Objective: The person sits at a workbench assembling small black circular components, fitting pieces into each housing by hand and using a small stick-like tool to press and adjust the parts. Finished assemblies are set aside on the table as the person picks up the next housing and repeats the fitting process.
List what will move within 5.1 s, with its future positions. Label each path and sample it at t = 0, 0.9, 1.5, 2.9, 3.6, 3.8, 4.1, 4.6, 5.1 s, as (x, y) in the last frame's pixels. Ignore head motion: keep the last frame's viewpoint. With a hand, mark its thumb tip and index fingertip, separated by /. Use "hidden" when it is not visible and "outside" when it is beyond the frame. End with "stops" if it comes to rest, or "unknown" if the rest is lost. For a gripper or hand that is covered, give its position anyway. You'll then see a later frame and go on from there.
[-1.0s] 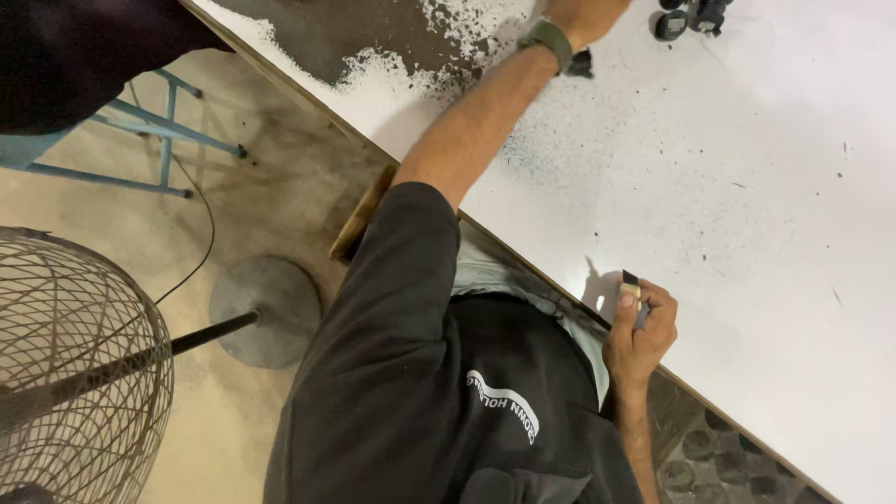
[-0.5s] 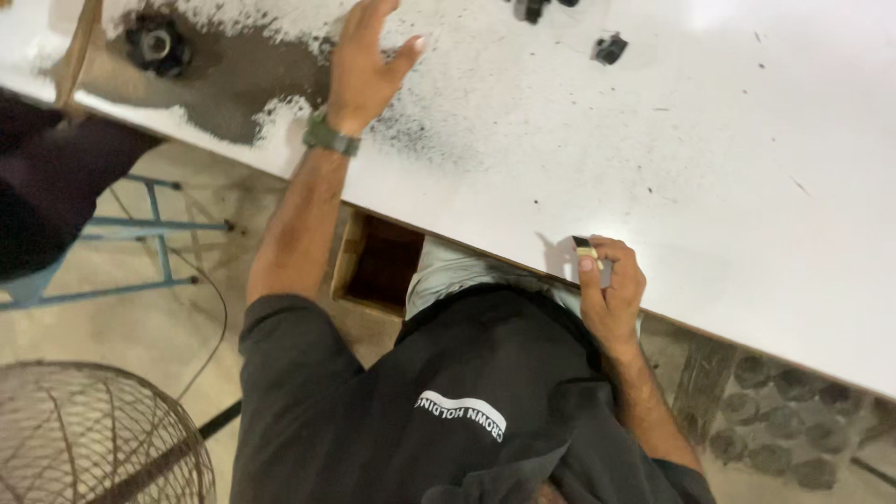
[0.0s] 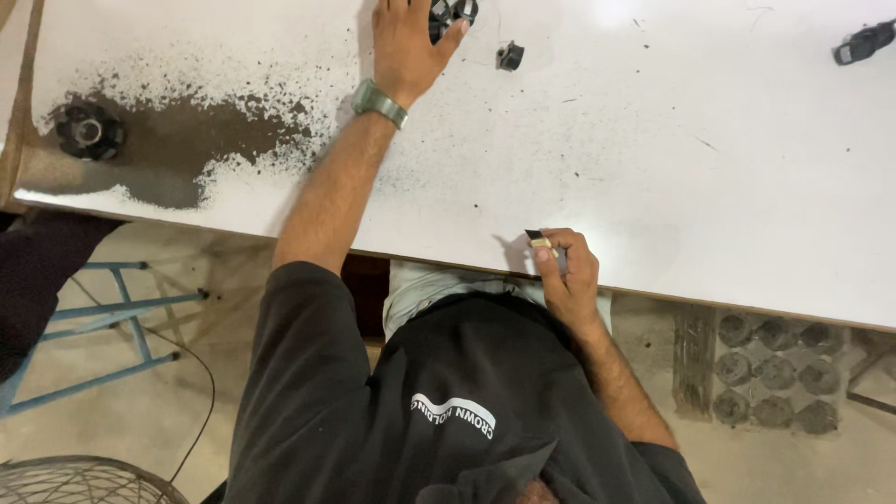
small black circular housing: (511, 56) (498, 139) (531, 253) stops
small blade tool with taped handle: (539, 242) (563, 229) (546, 228) (537, 281) (535, 286) (536, 288) (536, 289) (545, 273) (553, 256)
left hand: (463, 27)/outside (507, 147)/(487, 136) (515, 279)/(518, 265) (511, 262)/(512, 256) (517, 268)/(521, 263) (513, 262)/(512, 257) (509, 262)/(507, 263) (510, 264)/(509, 262) (505, 258)/(507, 236)
right hand: (541, 245)/(545, 241) (564, 239)/(575, 230) (531, 266)/(534, 235) (530, 277)/(538, 272) (529, 278)/(537, 276) (530, 279)/(536, 278) (530, 280)/(538, 282) (529, 274)/(529, 276) (536, 270)/(545, 254)

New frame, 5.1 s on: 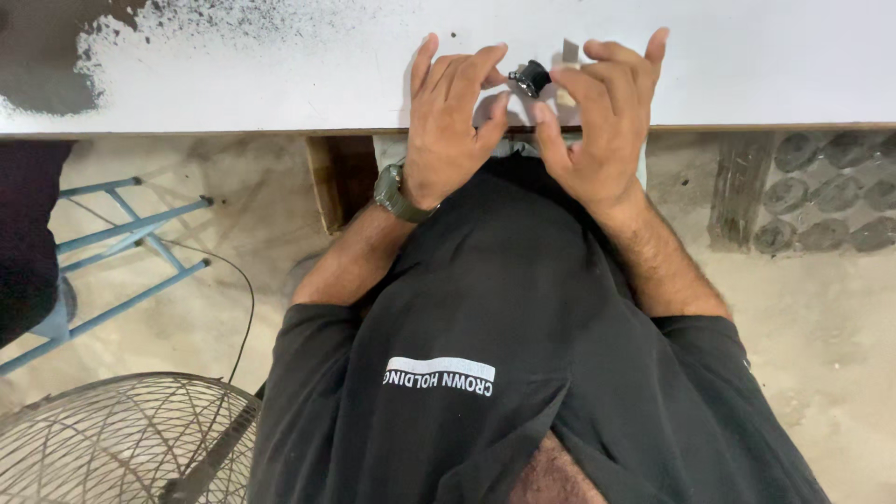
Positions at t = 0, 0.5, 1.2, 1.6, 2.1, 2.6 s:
small black circular housing: (531, 78) (526, 87) (517, 92) (520, 85) (527, 86) (552, 68)
small blade tool with taped handle: (566, 81) (562, 59) (556, 68) (552, 73) (536, 130) (576, 122)
left hand: (499, 97)/(499, 62) (495, 99)/(499, 82) (492, 90)/(489, 81) (494, 96)/(486, 90) (506, 101)/(494, 95) (519, 107)/(513, 100)
right hand: (543, 108)/(553, 81) (528, 110)/(540, 80) (520, 113)/(529, 83) (531, 108)/(541, 79) (532, 121)/(535, 115) (567, 84)/(570, 72)

